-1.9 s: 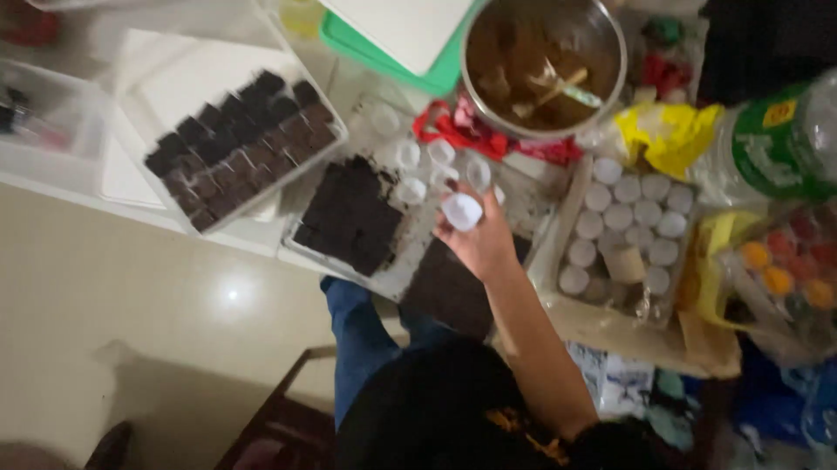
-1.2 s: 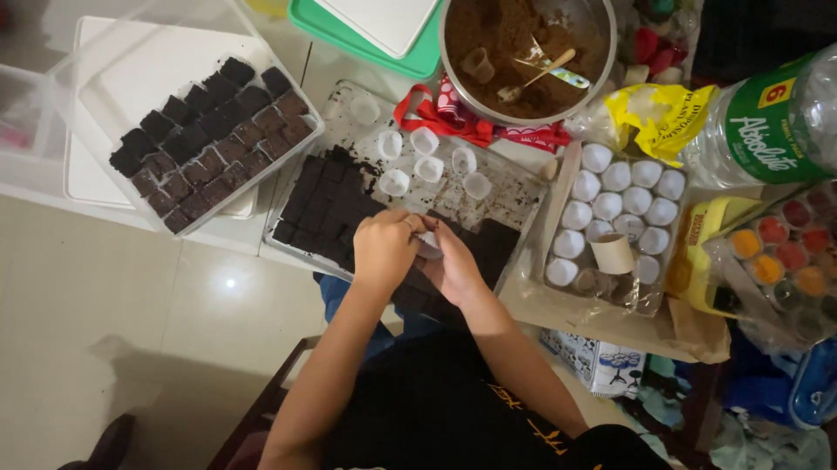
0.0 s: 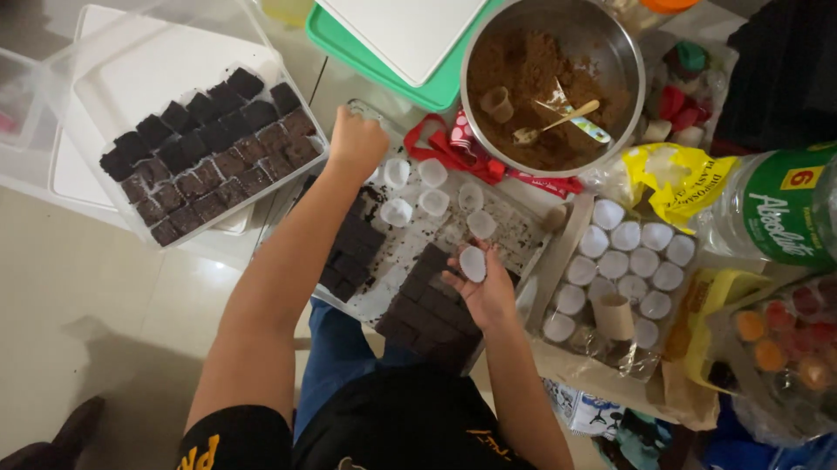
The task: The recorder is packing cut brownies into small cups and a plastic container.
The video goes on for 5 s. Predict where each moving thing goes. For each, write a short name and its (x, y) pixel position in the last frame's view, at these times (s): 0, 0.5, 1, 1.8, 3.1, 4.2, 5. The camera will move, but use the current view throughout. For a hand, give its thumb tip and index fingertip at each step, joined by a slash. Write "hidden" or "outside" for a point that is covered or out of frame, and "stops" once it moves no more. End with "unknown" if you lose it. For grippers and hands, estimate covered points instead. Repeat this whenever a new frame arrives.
stack of small white cups: (472, 264) (449, 259) (445, 265) (387, 287) (466, 274) (458, 279) (487, 306)
small white cup: hidden hidden hidden hidden (419, 256) (426, 236) (426, 236)
left hand: (368, 145)/(367, 151) (443, 256)/(450, 242) (436, 252)/(443, 250) (384, 277)/(376, 271) (418, 236)/(410, 230) (453, 265)/(463, 261) (501, 201)/(484, 185)
right hand: (497, 248)/(472, 242) (466, 238)/(443, 236) (465, 243)/(441, 243) (448, 238)/(454, 223) (495, 261)/(464, 252) (479, 261)/(460, 254) (519, 297)/(488, 281)

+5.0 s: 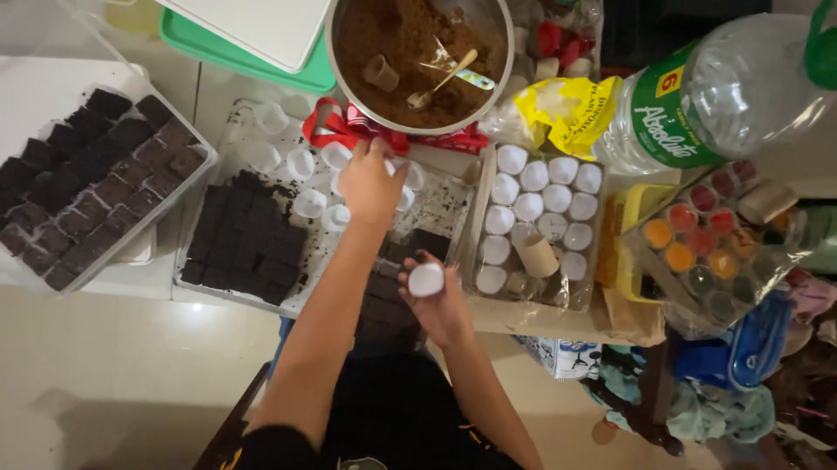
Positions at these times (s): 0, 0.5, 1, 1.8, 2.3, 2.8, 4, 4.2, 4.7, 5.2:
stack of small white cups: (425, 279) (393, 270) (403, 271) (421, 317) (420, 288) (438, 272) (425, 283) (408, 287) (419, 283) (395, 268)
small white cup: hidden hidden hidden (413, 159) (428, 189) stops
left hand: (410, 173)/(388, 160) (383, 257)/(387, 242) (393, 260)/(394, 258) (416, 182)/(417, 181) (426, 282)/(424, 268) (441, 257)/(441, 255) (432, 273)/(427, 257) (410, 282)/(403, 272) (415, 272)/(412, 267) (391, 260)/(382, 254)
right hand: (453, 263)/(421, 255) (410, 249)/(388, 247) (423, 249)/(395, 253) (443, 293)/(414, 285) (442, 266)/(413, 259) (465, 253)/(433, 248) (455, 274)/(424, 259) (432, 266)/(398, 256) (445, 267)/(413, 256) (432, 262)/(434, 239)

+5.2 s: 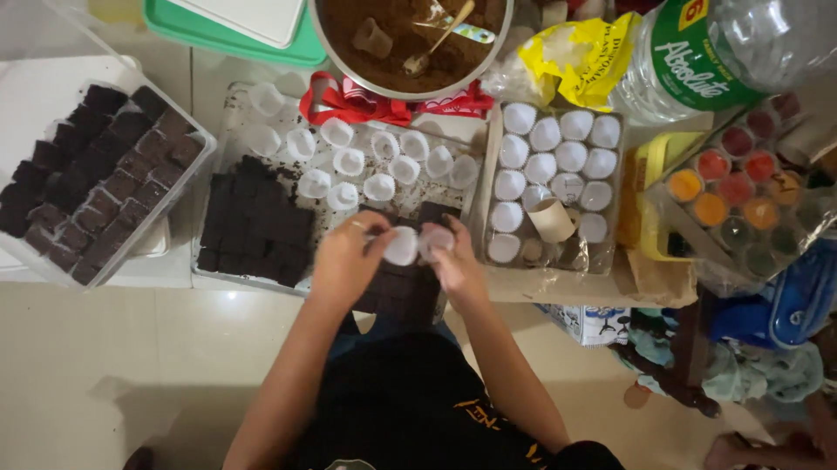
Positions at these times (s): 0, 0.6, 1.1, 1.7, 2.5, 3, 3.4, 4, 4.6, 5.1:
stack of small white cups: (400, 245) (330, 279) (316, 296) (304, 306) (300, 314) (307, 302) (247, 323) (194, 361) (194, 365) (201, 368)
small white cup: (435, 242) (420, 210) (404, 200) stops
dark brownie square: hidden hidden hidden hidden hidden hidden hidden hidden (239, 251) (266, 268)
left hand: (396, 238)/(387, 232) (321, 267)/(312, 265) (305, 284)/(299, 282) (294, 295)/(288, 294) (289, 307)/(283, 306) (303, 310)/(289, 304) (215, 308)/(240, 292) (199, 354)/(193, 338) (197, 364)/(189, 343) (201, 362)/(200, 344)
right hand: (442, 240)/(445, 217) (421, 207)/(425, 194) (411, 200)/(427, 177) (423, 185)/(429, 179) (414, 169)/(418, 152) (319, 302)/(321, 274) (259, 309)/(258, 279) (257, 273)/(253, 255) (288, 225)/(294, 206) (315, 242)/(314, 216)

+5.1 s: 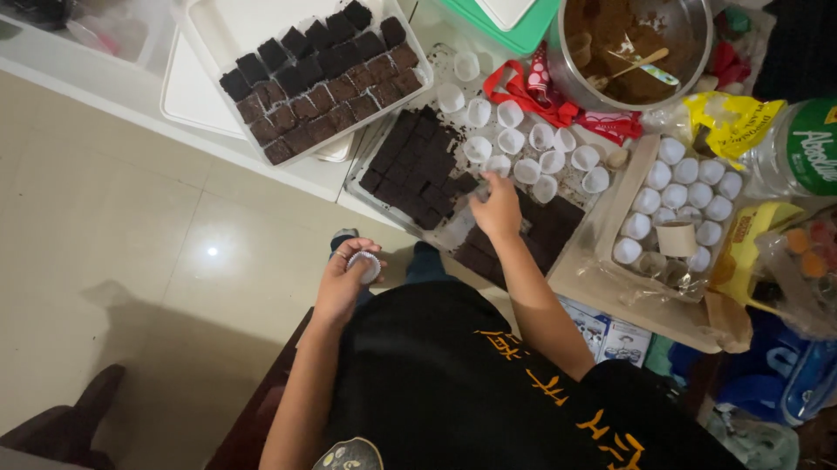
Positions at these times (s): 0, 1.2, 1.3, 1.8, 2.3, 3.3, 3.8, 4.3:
dark brownie square: (480, 191) (487, 138) (486, 138) hidden hidden (468, 136) stops
dark brownie square: hidden hidden hidden (461, 127) (462, 124) (461, 98) stops
right hand: (473, 195)/(482, 172) (479, 155)/(495, 136) (478, 147)/(493, 129) (451, 127)/(460, 111) (451, 134)/(465, 110) (461, 112)/(469, 89) (449, 159)/(464, 118) (453, 166)/(461, 139)

